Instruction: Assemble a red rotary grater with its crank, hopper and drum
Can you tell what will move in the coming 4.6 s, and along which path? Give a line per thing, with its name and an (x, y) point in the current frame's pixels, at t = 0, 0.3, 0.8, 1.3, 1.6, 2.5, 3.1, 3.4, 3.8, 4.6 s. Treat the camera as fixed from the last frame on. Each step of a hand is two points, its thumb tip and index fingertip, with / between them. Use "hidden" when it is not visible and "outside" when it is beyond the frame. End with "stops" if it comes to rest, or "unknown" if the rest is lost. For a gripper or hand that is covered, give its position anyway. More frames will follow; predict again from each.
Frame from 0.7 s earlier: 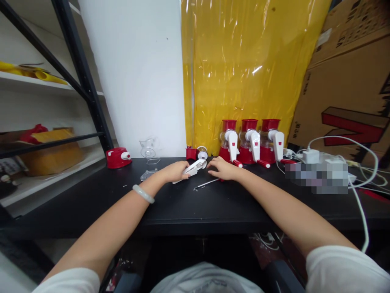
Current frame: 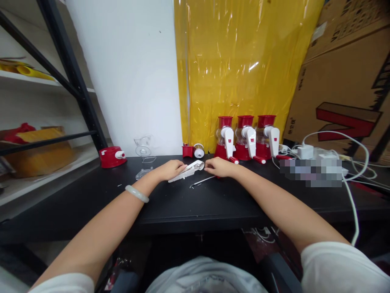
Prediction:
white crank arm with red grip: (193, 167) (192, 167) (191, 166) (191, 163) (193, 164) (191, 148) (191, 147) (191, 147) (191, 148) (184, 140)
small red locking button: (218, 177) (218, 177) (218, 177) hidden hidden hidden (207, 161) (206, 161) (206, 165) (205, 158)
left hand: (188, 166)/(185, 171) (188, 171)/(186, 171) (187, 170)/(184, 171) (187, 167)/(185, 167) (189, 166)/(186, 166) (188, 157)/(186, 154) (189, 156)/(185, 155) (189, 157)/(185, 156) (189, 157)/(186, 156) (184, 151)/(183, 152)
right hand: (206, 170)/(206, 171) (213, 173)/(212, 171) (213, 176)/(213, 173) (209, 180)/(209, 176) (210, 175)/(208, 175) (208, 170)/(208, 168) (207, 163)/(206, 163) (206, 163)/(205, 162) (203, 167)/(205, 165) (203, 154)/(204, 155)

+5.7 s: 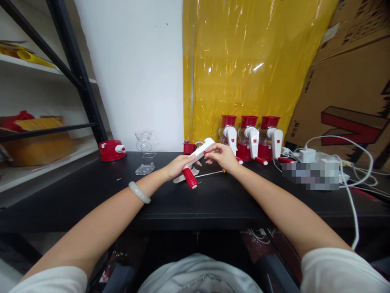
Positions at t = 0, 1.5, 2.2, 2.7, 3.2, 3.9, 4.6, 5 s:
white crank arm with red grip: (198, 154) (200, 153) (200, 155) (193, 160) (191, 163) (182, 147) (193, 156) (194, 155)
small red locking button: (206, 153) hidden hidden hidden (200, 156) (184, 140) (196, 152) (197, 155)
left hand: (197, 155)/(200, 165) (197, 156)/(201, 166) (198, 158)/(200, 167) (192, 155)/(200, 168) (195, 161)/(198, 169) (186, 146)/(182, 149) (194, 160)/(190, 161) (194, 162)/(190, 161)
right hand: (204, 156)/(208, 153) (203, 157)/(212, 141) (203, 157)/(205, 143) (201, 161)/(202, 149) (204, 161)/(203, 153) (200, 179)/(200, 177) (201, 185)/(201, 183) (202, 182)/(202, 181)

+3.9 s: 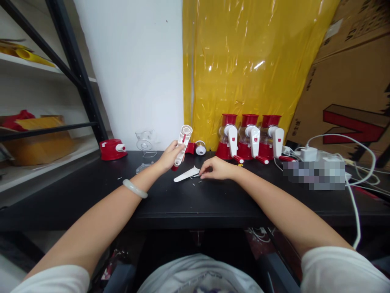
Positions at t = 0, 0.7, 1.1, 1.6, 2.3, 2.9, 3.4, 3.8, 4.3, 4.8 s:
white crank arm with red grip: (182, 146) (193, 154) (194, 154) (195, 154) (195, 154) (196, 155) stops
small red locking button: (184, 139) (197, 151) (198, 153) hidden hidden hidden hidden (202, 155) stops
small metal spring: (200, 181) (201, 181) (201, 180) (202, 158) hidden hidden hidden hidden hidden hidden
left hand: (187, 145)/(183, 148) (194, 159)/(190, 159) (194, 161)/(190, 160) (196, 161)/(191, 160) (196, 162)/(191, 162) (197, 165)/(193, 163) (199, 164)/(196, 163) (199, 162)/(197, 162) (199, 164)/(197, 164) (200, 165)/(200, 163)
right hand: (201, 178)/(200, 176) (201, 184)/(201, 181) (202, 180)/(202, 180) (203, 160)/(206, 160) (200, 160)/(201, 161) (197, 162)/(200, 161) (200, 158)/(206, 156) (202, 157)/(206, 142) stops

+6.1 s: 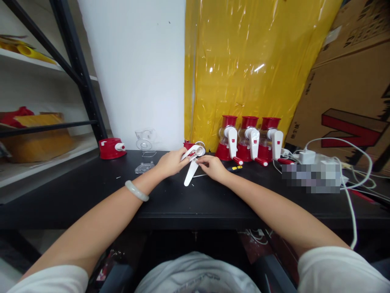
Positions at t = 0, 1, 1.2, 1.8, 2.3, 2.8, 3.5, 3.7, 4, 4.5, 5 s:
white crank arm with red grip: (190, 153) (182, 145) (183, 144) (188, 147) stops
flat white crank cover: (191, 173) (183, 151) (183, 148) (189, 152) (195, 156) stops
left hand: (190, 158)/(187, 158) (190, 150)/(187, 143) (188, 152)/(184, 148) (195, 160)/(190, 147) (192, 156)/(191, 146) (194, 159)/(190, 148) stops
right hand: (199, 164)/(195, 165) (188, 157)/(188, 139) (187, 152)/(192, 142) (188, 153)/(195, 144) (192, 150)/(196, 141) (191, 153)/(193, 144) stops

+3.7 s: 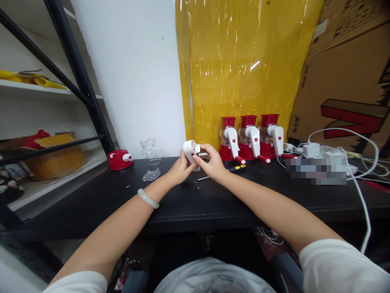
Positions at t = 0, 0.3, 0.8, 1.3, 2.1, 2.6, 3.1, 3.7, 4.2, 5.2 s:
flat white crank cover: (196, 162) (197, 161) (196, 162) (196, 161) hidden hidden hidden hidden hidden (190, 153)
right hand: (194, 157)/(194, 148) (195, 156)/(194, 148) (195, 156)/(194, 148) (194, 156)/(194, 148) (194, 156)/(195, 145) (194, 156)/(195, 146) (194, 157)/(194, 146) (192, 160)/(192, 146) (193, 160)/(192, 145) (191, 168)/(193, 164)

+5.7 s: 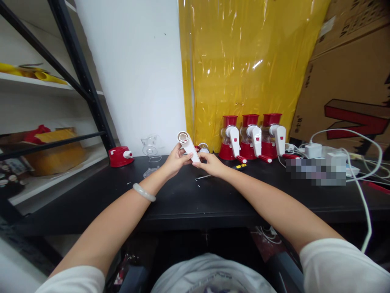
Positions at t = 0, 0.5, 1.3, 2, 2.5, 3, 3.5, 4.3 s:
white crank arm with red grip: (188, 148) (187, 149) (187, 147) (189, 152) (190, 145) (188, 146) (191, 163) (191, 167)
flat white crank cover: (191, 151) (190, 152) (191, 150) (193, 154) (193, 148) (186, 151) (189, 165) (189, 168)
left hand: (195, 154)/(190, 143) (192, 149)/(190, 146) (192, 148)/(191, 146) (195, 152)/(190, 147) (196, 152)/(194, 149) (189, 150)/(187, 150) (189, 167)/(186, 166) (189, 172)/(189, 168)
right hand: (192, 165)/(193, 162) (192, 163)/(195, 163) (193, 158)/(197, 160) (194, 159)/(197, 161) (195, 155)/(198, 158) (200, 156)/(199, 152) (232, 171)/(225, 165) (236, 168)/(232, 168)

